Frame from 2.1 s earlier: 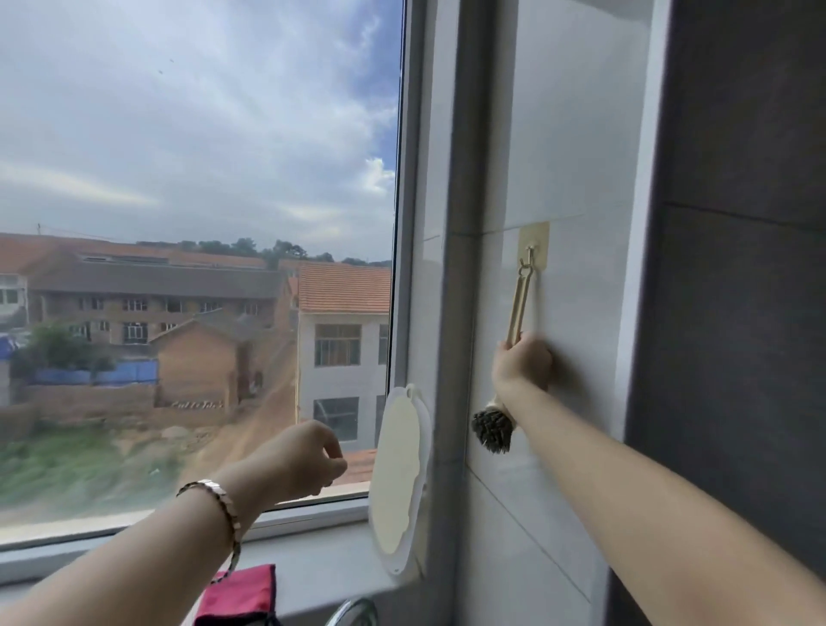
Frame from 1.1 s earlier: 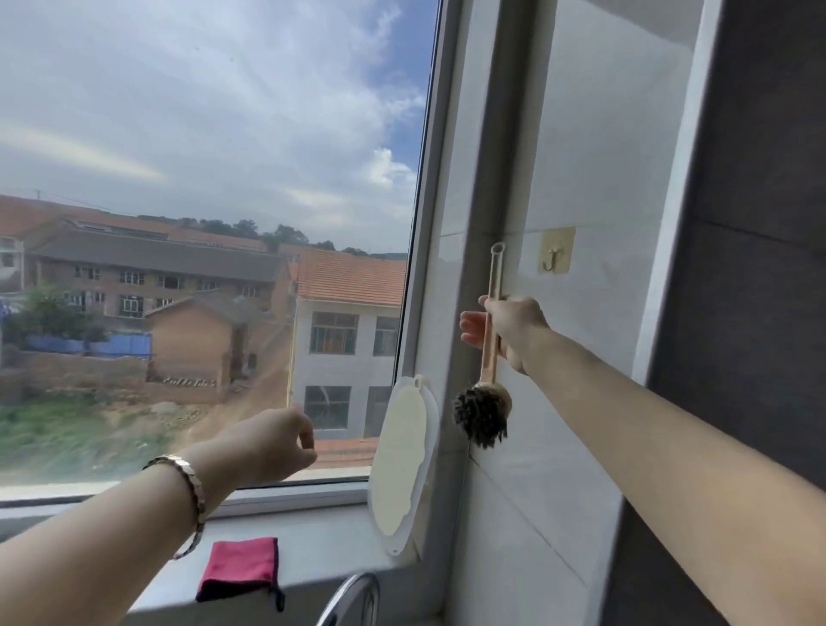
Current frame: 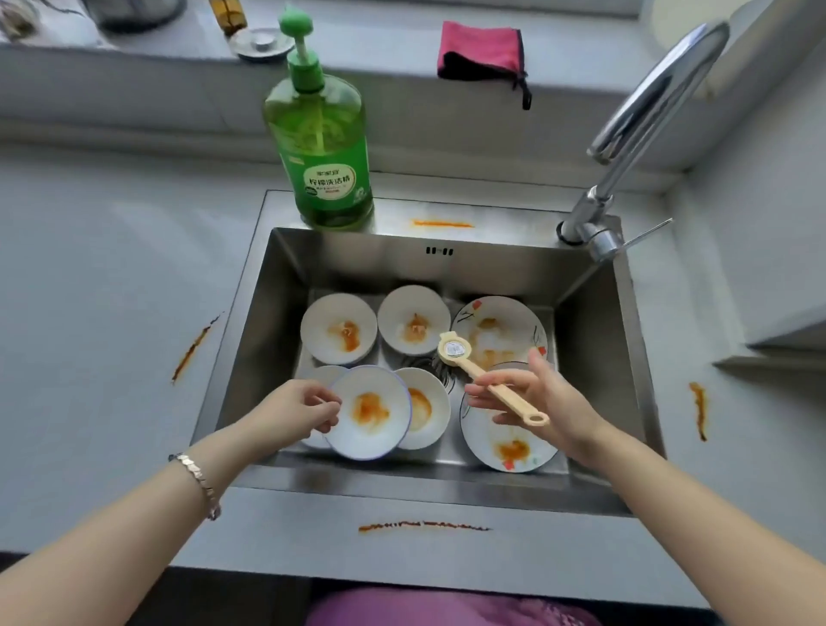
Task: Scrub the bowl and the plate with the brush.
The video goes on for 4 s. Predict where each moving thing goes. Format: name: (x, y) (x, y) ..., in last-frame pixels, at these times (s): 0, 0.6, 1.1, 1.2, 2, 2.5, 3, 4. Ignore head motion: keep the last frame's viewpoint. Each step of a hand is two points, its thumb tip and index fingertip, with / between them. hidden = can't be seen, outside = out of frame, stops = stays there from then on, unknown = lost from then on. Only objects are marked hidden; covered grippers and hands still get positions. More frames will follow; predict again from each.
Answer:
beige long-handled dish brush: (488, 381) (456, 376) (480, 361) (489, 358) (458, 407) (473, 373) (456, 383) (445, 413)
white bowl with blue rim: (368, 412) (366, 413) (376, 391) (382, 379) (415, 351) (414, 350) (416, 356) (413, 369)
left hand: (339, 405)/(344, 408) (318, 419)/(331, 394) (331, 407)/(338, 385) (337, 403)/(348, 374) (395, 389)/(373, 320) (388, 390)/(376, 314) (383, 395)/(374, 316) (379, 366)/(377, 317)
right hand: (510, 357)/(472, 379) (463, 400)/(456, 373) (500, 394)/(483, 358) (509, 391)/(492, 353) (474, 423)/(445, 408) (486, 393)/(455, 374) (480, 398)/(449, 376) (432, 416)/(405, 398)

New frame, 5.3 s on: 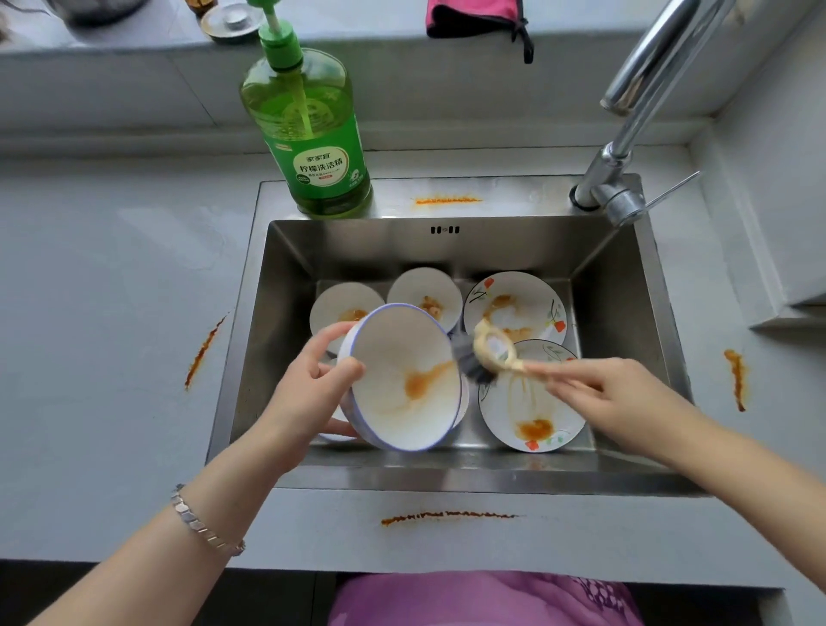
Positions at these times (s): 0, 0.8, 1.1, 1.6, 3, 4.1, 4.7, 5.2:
beige long-handled dish brush: (539, 372) (547, 355) (523, 371) (526, 361) (509, 383) (528, 366) (522, 379) (486, 394)
white bowl with blue rim: (401, 377) (462, 334) (438, 331) (420, 337) (426, 371) (446, 408) (448, 311) (428, 339)
left hand: (359, 362)/(367, 319) (440, 337)/(409, 306) (465, 387)/(382, 327) (389, 337)/(367, 287) (390, 343)/(401, 316) (417, 338)/(439, 341) (458, 362)/(386, 298) (400, 334)/(391, 267)
right hand: (539, 378)/(511, 359) (513, 363)/(530, 308) (487, 373)/(506, 320) (522, 366)/(491, 347) (507, 380)/(458, 361) (497, 369)/(500, 322) (486, 351)/(503, 308) (479, 392)/(445, 378)

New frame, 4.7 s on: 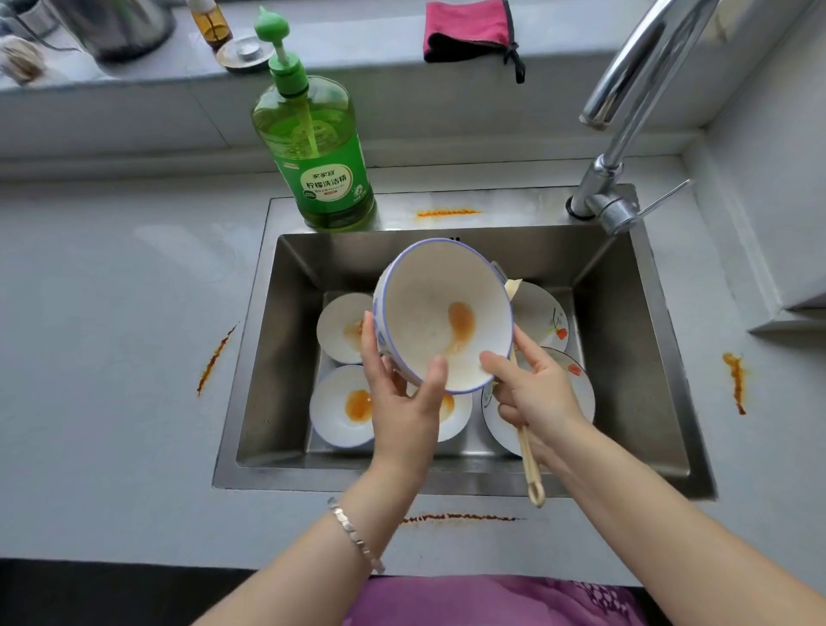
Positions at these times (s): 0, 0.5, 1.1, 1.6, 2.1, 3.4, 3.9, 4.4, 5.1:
beige long-handled dish brush: (518, 381) (481, 394) (502, 401) (513, 405) (512, 393) (486, 363) (518, 372) (556, 418) (561, 369)
white bowl with blue rim: (444, 315) (424, 341) (421, 358) (416, 365) (429, 377) (451, 392) (404, 367) (466, 392) (448, 394)
left hand: (452, 361)/(385, 303) (397, 335)/(390, 273) (387, 343)/(390, 287) (386, 337)/(396, 296) (385, 341)/(401, 350) (406, 353)/(432, 371) (353, 347)/(374, 349) (418, 377)/(429, 360) (452, 391)/(451, 373)
right hand: (481, 353)/(498, 312) (475, 392)/(442, 379) (500, 400)/(467, 393) (504, 406)/(471, 399) (509, 383)/(457, 365) (478, 355)/(432, 345) (514, 370)/(480, 358) (510, 381)/(496, 360) (562, 367)/(543, 339)

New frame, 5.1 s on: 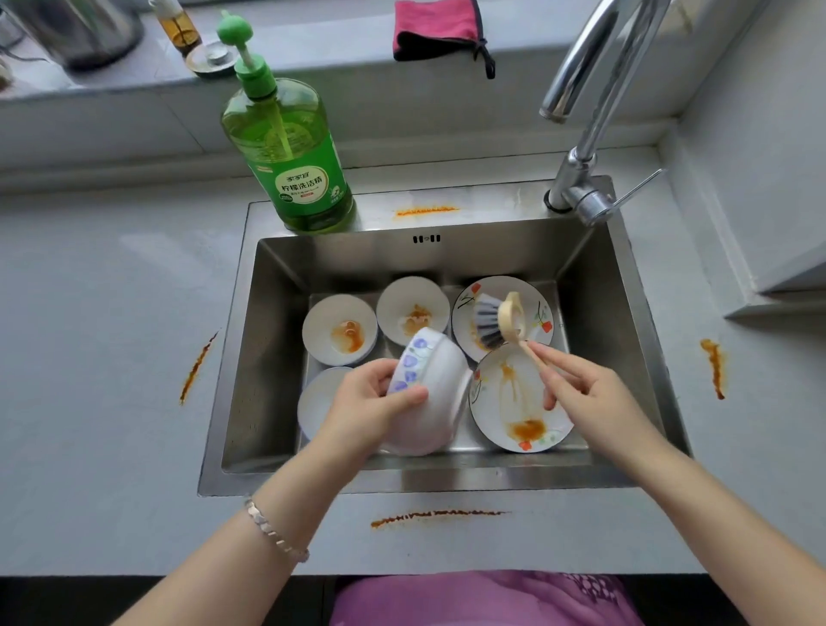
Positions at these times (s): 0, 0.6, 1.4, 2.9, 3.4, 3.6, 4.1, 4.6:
beige long-handled dish brush: (537, 361) (489, 404) (498, 376) (515, 367) (536, 361) (530, 358) (525, 363) (535, 355)
white bowl with blue rim: (426, 391) (440, 400) (416, 381) (407, 378) (431, 356) (446, 363) (445, 402) (415, 385)
left hand: (429, 388)/(428, 370) (434, 407)/(439, 378) (411, 366)/(414, 351) (401, 368)/(410, 366) (396, 367)/(411, 356) (405, 376)/(422, 358) (426, 393)/(415, 388) (416, 388)/(411, 378)
right hand: (538, 360)/(519, 332) (487, 402)/(454, 374) (499, 379)/(469, 346) (507, 361)/(482, 334) (487, 382)/(496, 345) (485, 392)/(483, 340) (479, 428)/(476, 359) (531, 365)/(508, 337)

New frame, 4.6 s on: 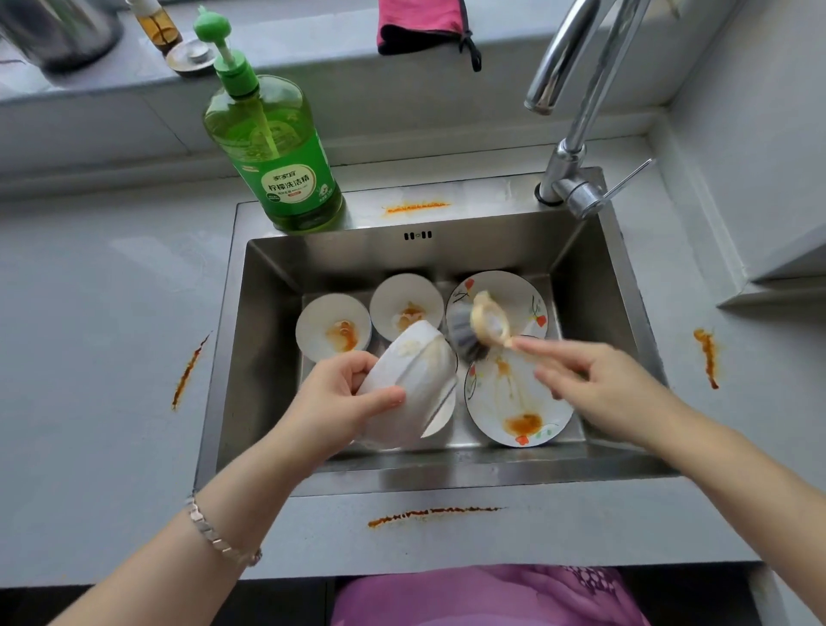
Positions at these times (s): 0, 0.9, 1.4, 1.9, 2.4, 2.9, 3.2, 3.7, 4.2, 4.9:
beige long-handled dish brush: (527, 351) (504, 373) (503, 370) (496, 347) (501, 344) (475, 370) (474, 367) (473, 370) (475, 371) (479, 378)
white bowl with blue rim: (407, 385) (399, 389) (382, 390) (370, 358) (374, 348) (356, 287) (362, 288) (366, 287) (379, 350) (374, 365)
left hand: (408, 388)/(403, 378) (408, 412)/(399, 389) (378, 411)/(382, 385) (368, 380)/(375, 350) (366, 363)/(374, 335) (339, 283)/(340, 279) (357, 276)/(355, 273) (349, 280)/(347, 276) (372, 341)/(366, 328) (355, 346)/(358, 339)
right hand: (523, 361)/(499, 333) (501, 373)/(475, 357) (499, 368)/(471, 347) (498, 347)/(470, 320) (496, 336)/(471, 314) (473, 367)/(455, 334) (467, 358)/(454, 322) (467, 367)/(453, 333) (472, 373)/(450, 340) (478, 379)/(455, 352)

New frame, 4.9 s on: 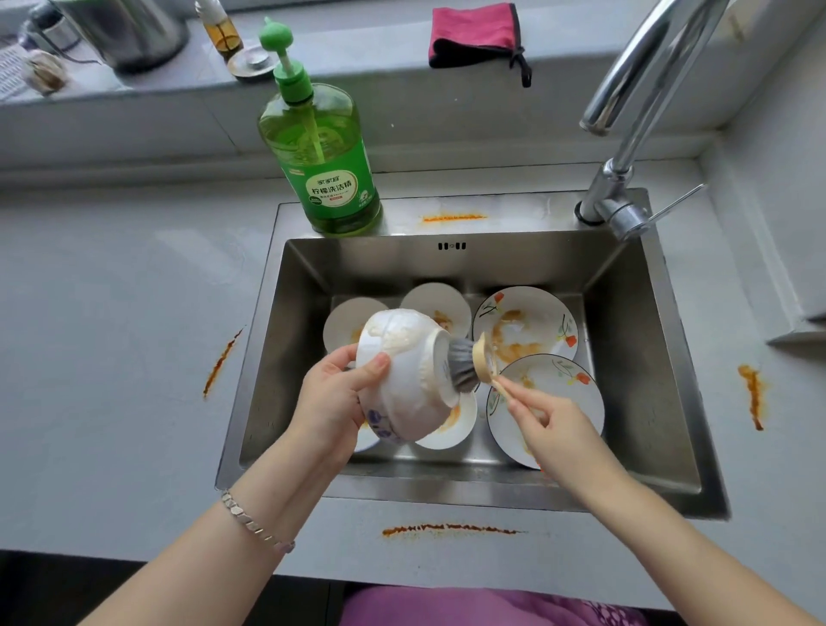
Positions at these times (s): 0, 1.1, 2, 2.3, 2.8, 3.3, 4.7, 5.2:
beige long-handled dish brush: (507, 395) (474, 379) (567, 370) (621, 385) (606, 375) (560, 341) (525, 376) (492, 403)
white bowl with blue rim: (407, 374) (338, 379) (394, 387) (448, 390) (436, 411) (436, 411) hidden hidden
plain white bowl: (449, 419) (424, 395) (499, 381) (548, 389) (539, 383) (477, 344) (462, 376) (453, 376)
left hand: (386, 353)/(389, 345) (343, 396)/(341, 392) (401, 409)/(405, 402) (438, 416)/(438, 417) (432, 439)/(429, 435) (455, 375)/(441, 338) (455, 397)/(412, 340) (433, 381)/(405, 335)
right hand: (506, 397)/(485, 367) (460, 397)/(461, 382) (549, 394)/(547, 374) (598, 407)/(592, 385) (583, 401)/(580, 383) (532, 372)/(528, 350) (516, 378)/(485, 369) (489, 403)/(458, 392)

